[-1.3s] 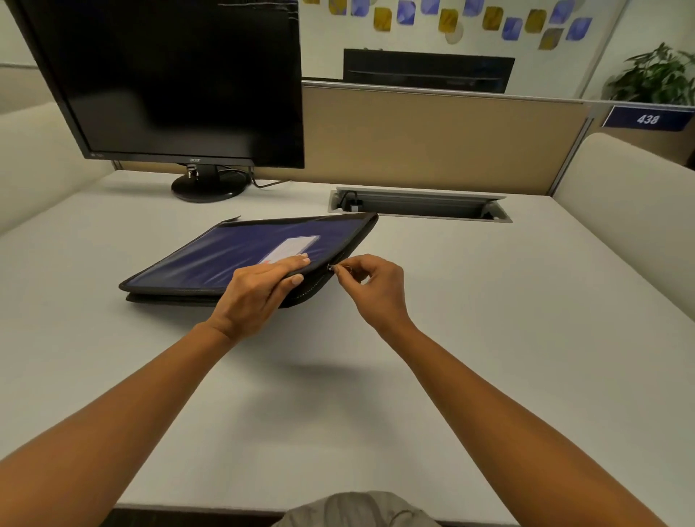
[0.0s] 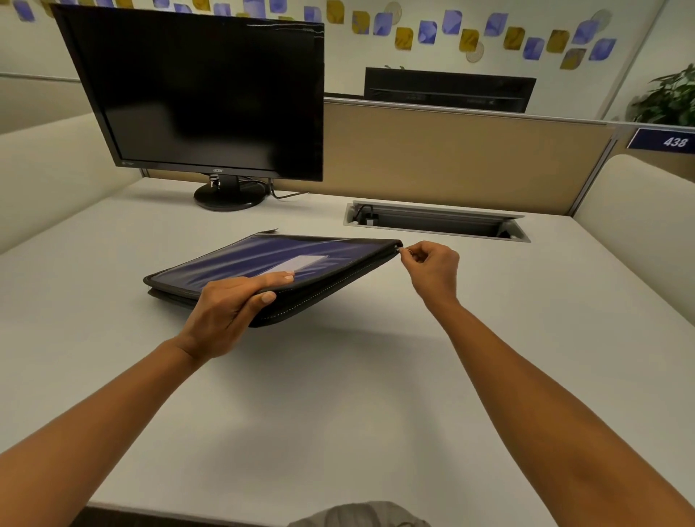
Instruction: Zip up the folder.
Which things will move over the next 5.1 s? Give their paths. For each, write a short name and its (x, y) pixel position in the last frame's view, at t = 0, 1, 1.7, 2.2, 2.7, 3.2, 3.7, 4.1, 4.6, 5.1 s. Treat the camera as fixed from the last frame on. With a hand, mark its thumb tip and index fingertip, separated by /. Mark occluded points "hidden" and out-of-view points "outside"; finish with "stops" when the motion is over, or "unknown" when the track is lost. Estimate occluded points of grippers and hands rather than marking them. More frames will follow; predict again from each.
blue zippered folder with black trim: (271, 269) (312, 261) (346, 262) (367, 281) (365, 287) (367, 308) (366, 309) (369, 295) (368, 286) (369, 285)
left hand: (273, 280)/(282, 260) (376, 266)/(376, 247) (401, 243)/(401, 227) (317, 224)/(309, 226) (308, 249)/(309, 259) (315, 282)/(312, 272) (352, 316)/(332, 286) (353, 304)/(334, 277) (354, 293)/(336, 270) (355, 300)/(338, 274)
right hand: (403, 249)/(403, 251) (315, 323)/(328, 293) (384, 286)/(381, 271) (467, 241)/(451, 237) (433, 255)/(428, 260) (419, 298)/(429, 290) (372, 323)/(388, 297) (372, 309)/(388, 286) (372, 297)/(387, 277) (374, 299)/(393, 277)

